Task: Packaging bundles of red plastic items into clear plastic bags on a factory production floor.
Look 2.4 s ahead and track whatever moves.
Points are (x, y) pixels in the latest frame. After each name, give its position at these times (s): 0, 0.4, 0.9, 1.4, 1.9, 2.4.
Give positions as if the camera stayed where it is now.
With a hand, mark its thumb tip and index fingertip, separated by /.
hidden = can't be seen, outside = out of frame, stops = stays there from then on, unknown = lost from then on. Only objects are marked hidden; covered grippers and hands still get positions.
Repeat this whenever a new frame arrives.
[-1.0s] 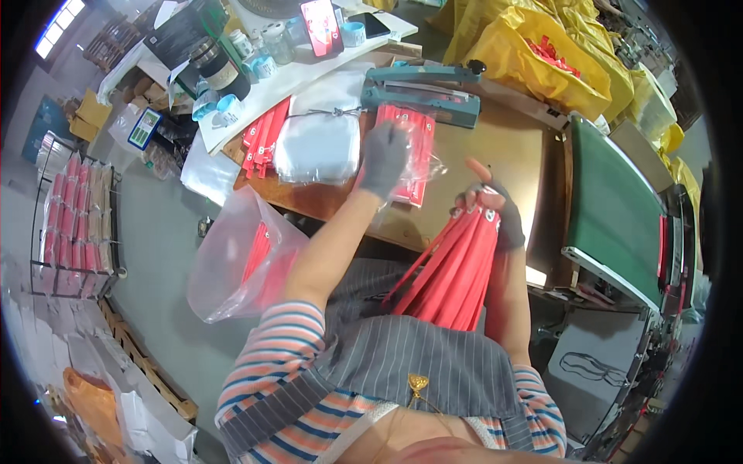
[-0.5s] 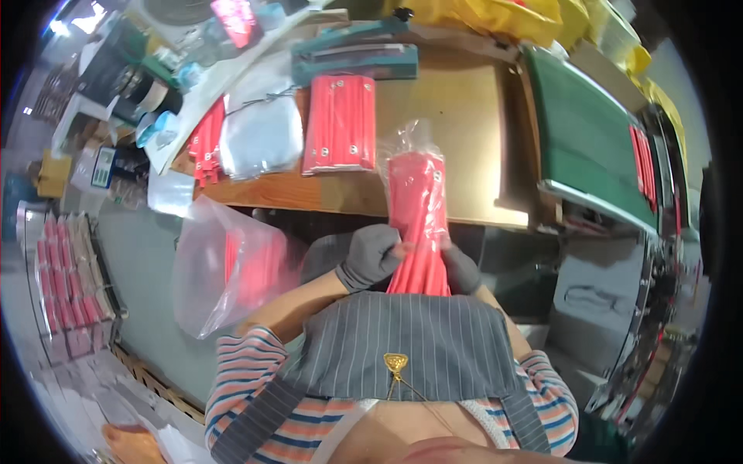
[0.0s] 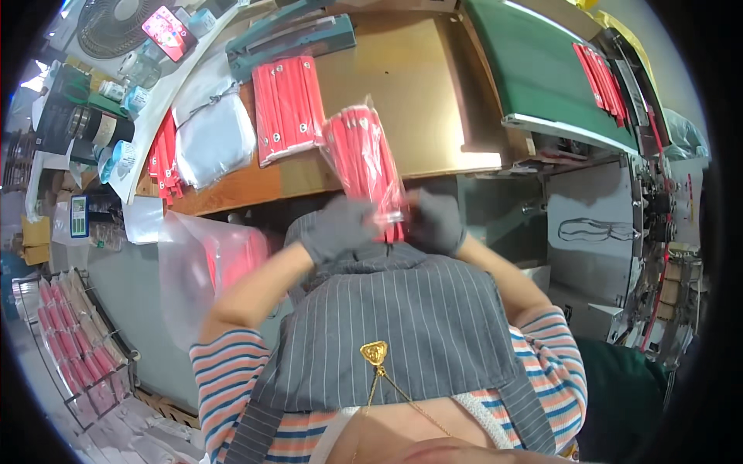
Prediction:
bundle of red plastic strips: (369, 172) (396, 52) (378, 56) (316, 98) (305, 90) (292, 106)
clear plastic bag: (365, 160) (395, 48) (378, 53) (317, 88) (304, 86) (292, 103)
teal heat sealer arm: (282, 22) (285, 20) (288, 18) (291, 16) (289, 42) (270, 47)
left hand: (385, 215)/(359, 214) (317, 18)/(314, 25) (344, 7)/(356, 9) (311, 74)/(308, 69) (292, 63)/(288, 67) (272, 78)/(273, 76)
right hand: (404, 203)/(406, 198) (441, 13)/(443, 9) (434, 2)/outside outside (328, 4)/(335, 4) (311, 15)/(324, 14)

